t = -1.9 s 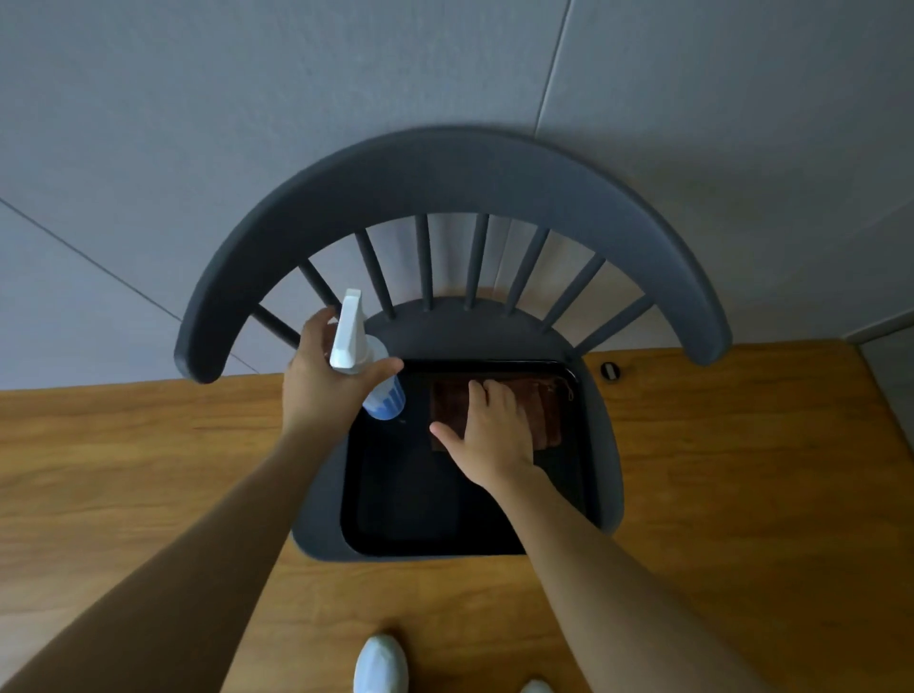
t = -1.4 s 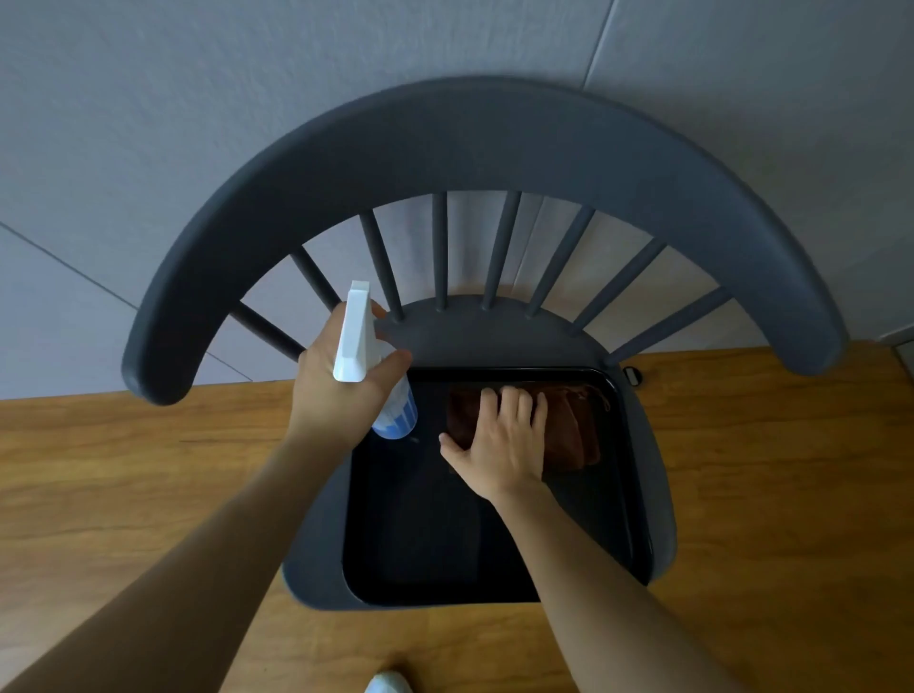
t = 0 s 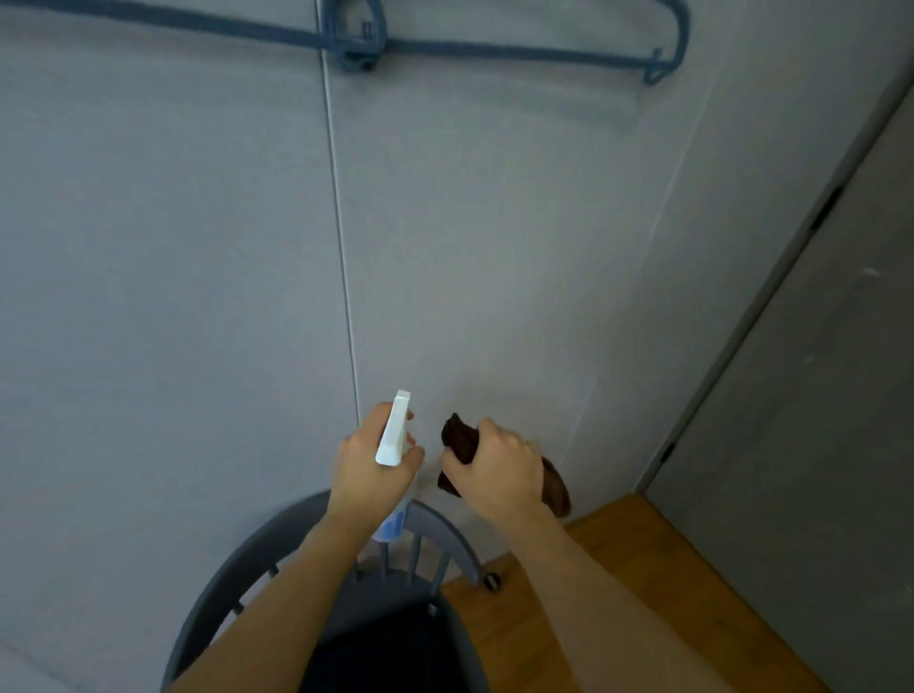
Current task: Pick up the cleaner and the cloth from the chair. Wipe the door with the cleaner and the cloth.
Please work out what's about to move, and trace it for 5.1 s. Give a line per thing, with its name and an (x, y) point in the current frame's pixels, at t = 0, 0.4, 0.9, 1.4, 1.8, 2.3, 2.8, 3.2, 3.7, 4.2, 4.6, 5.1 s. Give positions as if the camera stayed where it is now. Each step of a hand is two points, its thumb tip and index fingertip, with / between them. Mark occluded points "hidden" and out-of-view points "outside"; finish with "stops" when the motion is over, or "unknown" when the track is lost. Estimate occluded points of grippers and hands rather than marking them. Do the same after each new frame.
spray bottle of blue cleaner: (393, 483) (625, 369) outside outside outside outside outside outside outside outside outside outside
brown cloth: (503, 469) (776, 375) outside outside outside outside outside outside outside outside outside outside
left hand: (419, 447)/(410, 422) (638, 331)/(654, 300) outside outside outside outside outside outside outside outside outside outside
right hand: (447, 448)/(476, 456) (666, 341)/(693, 359) outside outside outside outside outside outside outside outside outside outside

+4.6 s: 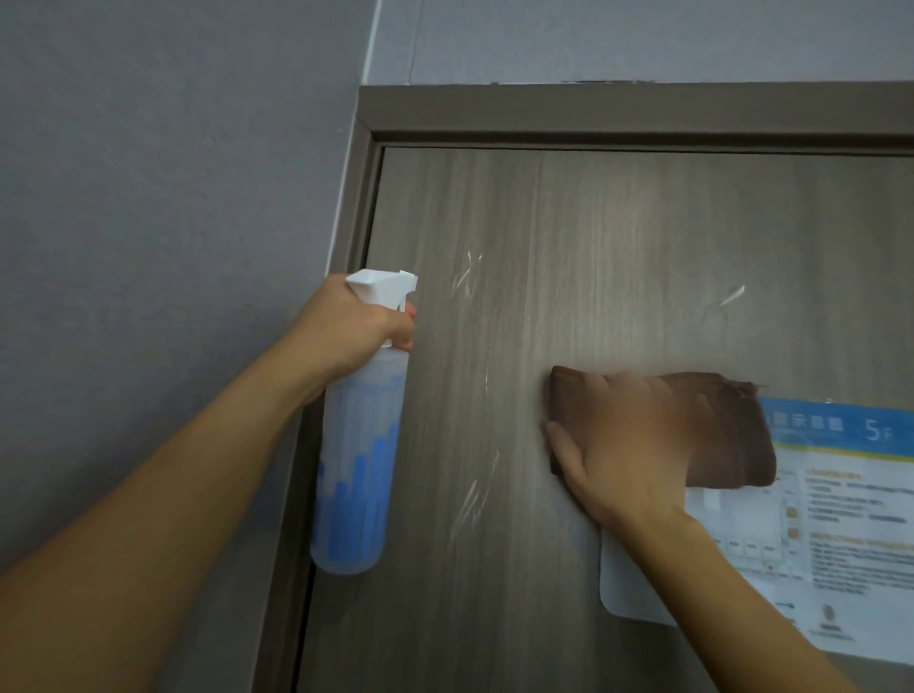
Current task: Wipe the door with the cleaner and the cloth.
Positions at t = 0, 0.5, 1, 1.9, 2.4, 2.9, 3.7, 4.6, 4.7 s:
spray bottle of blue cleaner: (361, 429) (322, 438) (322, 442) (312, 440) (313, 443) (314, 449) (319, 445) (322, 437) (322, 435)
brown cloth: (661, 427) (569, 306) (560, 320) (517, 345) (501, 242) (494, 253) (490, 245) (475, 205) (476, 189)
left hand: (417, 341)/(416, 322) (380, 337)/(384, 322) (372, 340)/(379, 326) (367, 341)/(370, 326) (367, 344)/(369, 333) (367, 347)/(369, 337) (380, 352)/(376, 339) stops
right hand: (558, 421)/(601, 384) (478, 302)/(523, 292) (464, 331)/(509, 299) (433, 370)/(470, 336) (421, 254)/(458, 231) (412, 266)/(451, 242) (406, 252)/(445, 227) (395, 216)/(431, 187) (394, 195)/(433, 170)

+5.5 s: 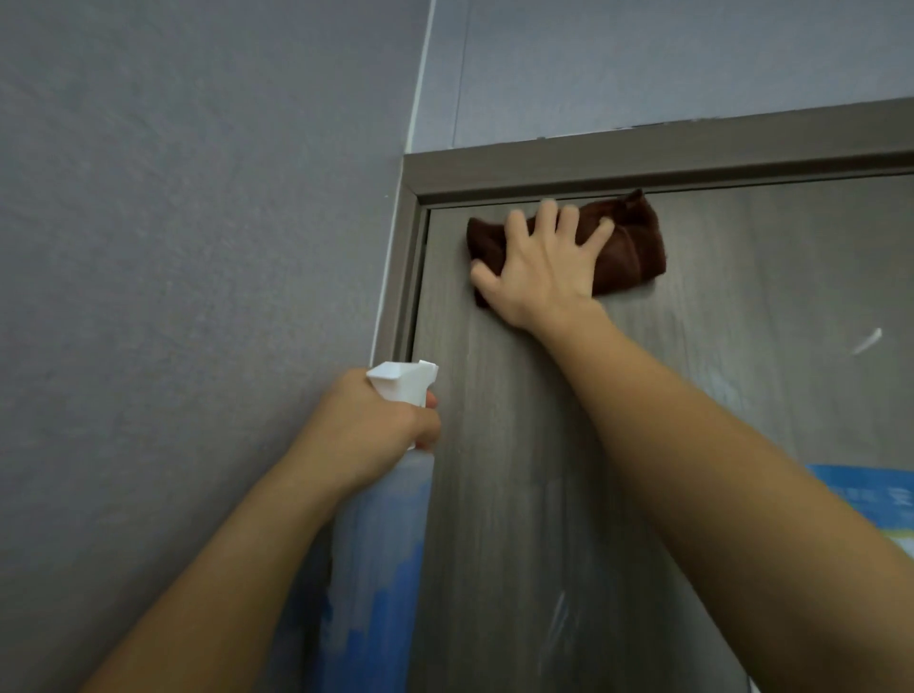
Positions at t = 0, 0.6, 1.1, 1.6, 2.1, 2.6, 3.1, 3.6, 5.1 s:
spray bottle of blue cleaner: (380, 543) (390, 555) (390, 556) (415, 555) (427, 585) (452, 585) (522, 635) (683, 637) (718, 544)
brown cloth: (567, 250) (601, 347) (617, 299) (627, 300) (668, 412) (674, 348) (819, 461) outside (900, 325)
left hand: (441, 434)/(444, 414) (453, 443)/(460, 420) (461, 443)/(461, 415) (475, 449)/(477, 405) (511, 469)/(493, 414) (532, 472)/(518, 418) (614, 527)/(600, 461) (742, 504)/(738, 457) (779, 419)/(770, 380)
right hand: (479, 261)/(519, 231) (507, 366)/(547, 337) (521, 314)/(564, 288) (531, 314)/(574, 285) (561, 430)/(606, 400) (580, 356)/(620, 333) (702, 456)/(752, 432) (783, 501)/(828, 460) (771, 324)/(821, 285)

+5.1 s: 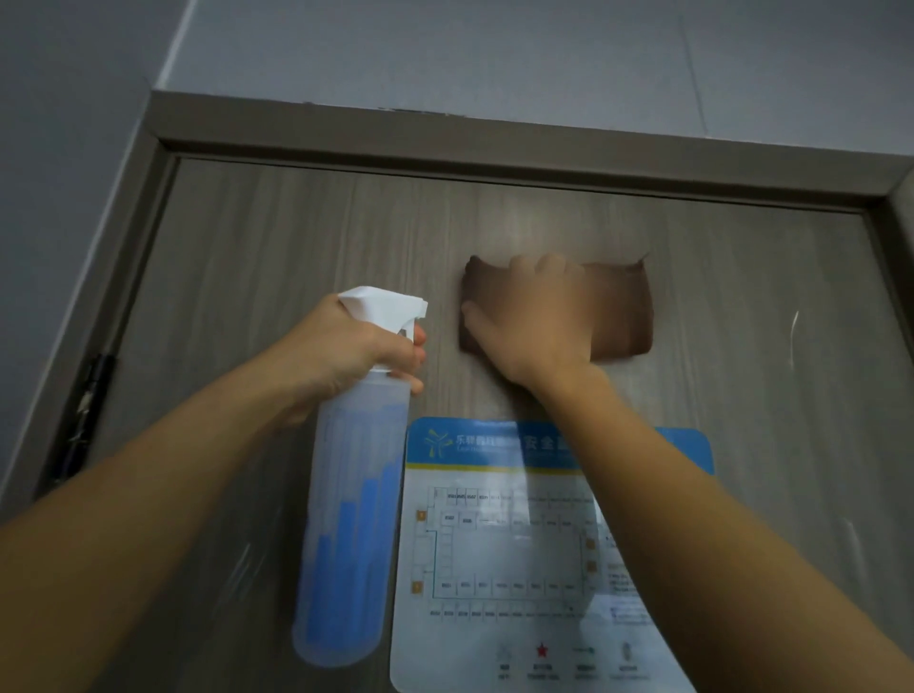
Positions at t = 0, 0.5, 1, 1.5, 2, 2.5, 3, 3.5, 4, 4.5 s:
spray bottle of blue cleaner: (354, 483) (356, 484) (347, 480) (355, 470) (359, 471) (369, 468) (372, 475) (387, 475) (403, 480) (434, 494)
brown cloth: (557, 307) (564, 368) (543, 265) (536, 313) (527, 265) (529, 224) (559, 327) (578, 225) (602, 331) (610, 277)
left hand: (420, 376)/(426, 344) (412, 376)/(419, 350) (402, 371)/(412, 345) (418, 365)/(420, 340) (417, 371)/(418, 345) (430, 367)/(413, 351) (439, 369)/(424, 349) (455, 376)/(435, 355) (479, 381)/(464, 358) (502, 396)/(484, 373)
right hand: (469, 300)/(517, 272) (474, 368)/(525, 351) (461, 262)/(509, 241) (451, 312)/(496, 290) (442, 268)/(492, 242) (448, 221)/(494, 195) (473, 336)/(519, 311) (500, 221)/(544, 197) (518, 327)/(563, 303) (532, 280)/(571, 254)

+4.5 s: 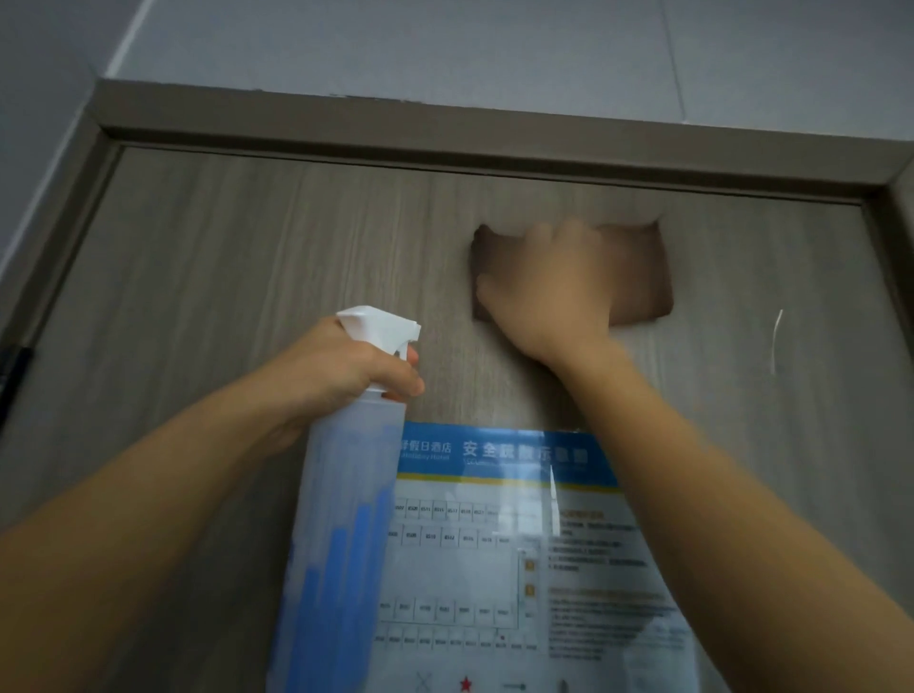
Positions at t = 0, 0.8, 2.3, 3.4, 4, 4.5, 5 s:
spray bottle of blue cleaner: (343, 509) (484, 577) (710, 551) (621, 548) (609, 549) (618, 542) (605, 545)
brown cloth: (571, 273) (683, 437) (830, 457) (822, 404) (805, 382) (772, 282) (792, 354)
left hand: (423, 399)/(417, 375) (567, 450)/(550, 418) (751, 429)/(748, 386) (664, 426)/(652, 405) (666, 428)/(638, 401) (665, 428)/(648, 405) (649, 425)/(643, 404)
right hand: (484, 276)/(532, 248) (595, 434)/(638, 411) (737, 451)/(772, 426) (728, 403)/(761, 376) (711, 386)/(749, 360) (687, 277)/(724, 252) (693, 346)/(739, 323)

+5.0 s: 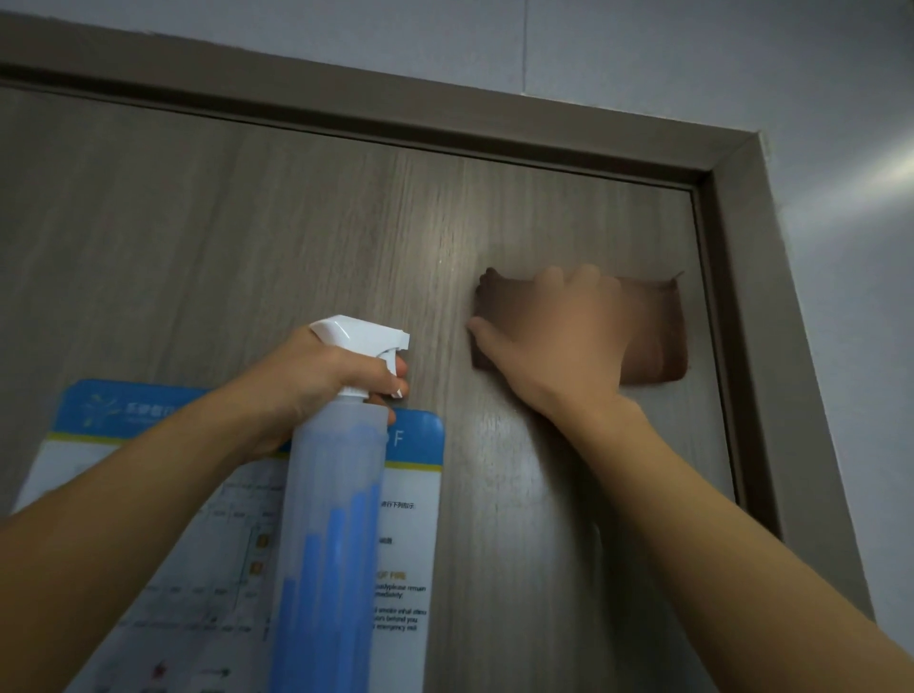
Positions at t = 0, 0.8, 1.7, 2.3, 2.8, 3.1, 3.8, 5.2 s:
spray bottle of blue cleaner: (331, 514) (331, 506) (330, 495) (323, 499) (329, 514) (350, 546) outside outside
brown cloth: (580, 327) (549, 332) (584, 261) (634, 293) (650, 247) (660, 332) (665, 336) (664, 369)
left hand: (407, 391)/(408, 370) (403, 391)/(409, 374) (396, 393)/(405, 375) (392, 393)/(402, 373) (404, 401)/(405, 371) (428, 434)/(425, 389) (521, 619)/(512, 567) (527, 638)/(510, 600)
right hand: (479, 315)/(544, 297) (452, 333)/(509, 311) (495, 253)/(550, 228) (554, 284)/(605, 262) (567, 240)/(617, 215) (572, 330)/(621, 305) (579, 336)/(629, 300) (573, 366)/(626, 340)

